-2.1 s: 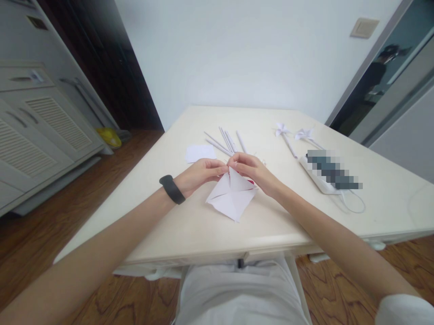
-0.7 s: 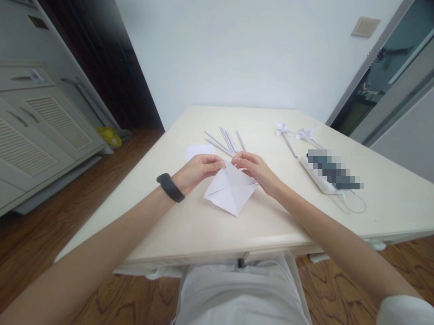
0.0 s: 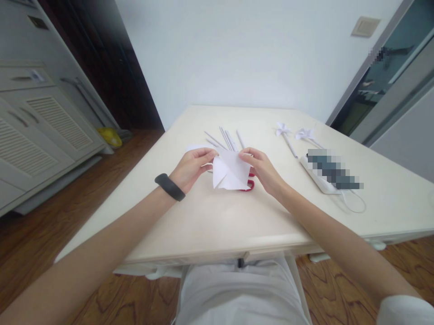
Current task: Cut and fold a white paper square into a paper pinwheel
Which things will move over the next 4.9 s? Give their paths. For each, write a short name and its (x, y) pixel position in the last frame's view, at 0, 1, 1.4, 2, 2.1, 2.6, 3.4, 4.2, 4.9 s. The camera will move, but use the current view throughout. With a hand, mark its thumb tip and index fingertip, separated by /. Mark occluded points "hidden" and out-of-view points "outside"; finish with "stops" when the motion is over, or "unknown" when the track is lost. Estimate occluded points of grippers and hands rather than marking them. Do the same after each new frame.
white paper square with diagonal cuts: (231, 171) (231, 181) (230, 184) (229, 183) (231, 183) (231, 188) stops
left hand: (219, 153)/(221, 157) (217, 151)/(220, 160) (229, 166)/(228, 167) (226, 164)/(225, 165) (227, 165)/(226, 166) (229, 166)/(229, 167) stops
right hand: (241, 155)/(242, 159) (236, 161)/(237, 163) (233, 164)/(233, 168) (235, 161)/(238, 165) (236, 161)/(239, 164) (230, 169)/(231, 170) stops

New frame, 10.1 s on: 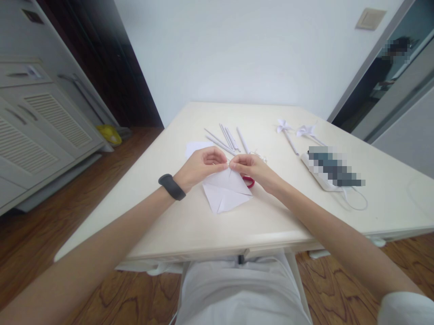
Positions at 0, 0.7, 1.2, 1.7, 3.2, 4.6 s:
white paper square with diagonal cuts: (225, 189) (226, 187) (228, 187) (230, 188) (231, 188) (234, 192)

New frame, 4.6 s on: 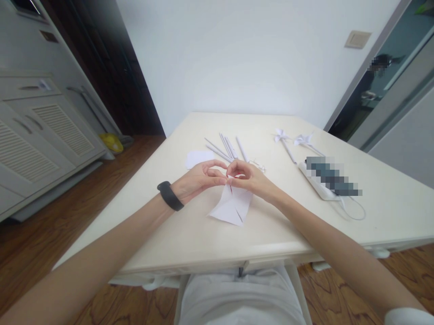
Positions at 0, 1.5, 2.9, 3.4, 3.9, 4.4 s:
right hand: (228, 182)/(231, 178) (234, 170)/(233, 173) (229, 175)/(232, 178) stops

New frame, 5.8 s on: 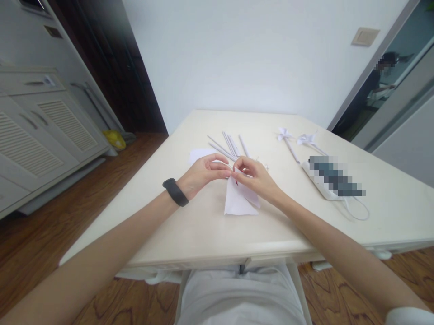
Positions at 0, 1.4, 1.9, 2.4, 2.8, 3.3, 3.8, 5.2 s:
left hand: (233, 173)/(230, 165) (232, 174)/(224, 168) (232, 176)/(228, 169) (233, 178)/(230, 167) (232, 177)/(228, 165) (234, 176)/(230, 166) (231, 170)/(218, 163) (231, 168)/(233, 171)
right hand: (233, 174)/(236, 175) (231, 175)/(234, 174) (232, 177)/(233, 175) (233, 178)/(234, 176) (232, 176)/(236, 172) (240, 164)/(241, 164) (242, 161)/(241, 168) (238, 169)/(237, 172)

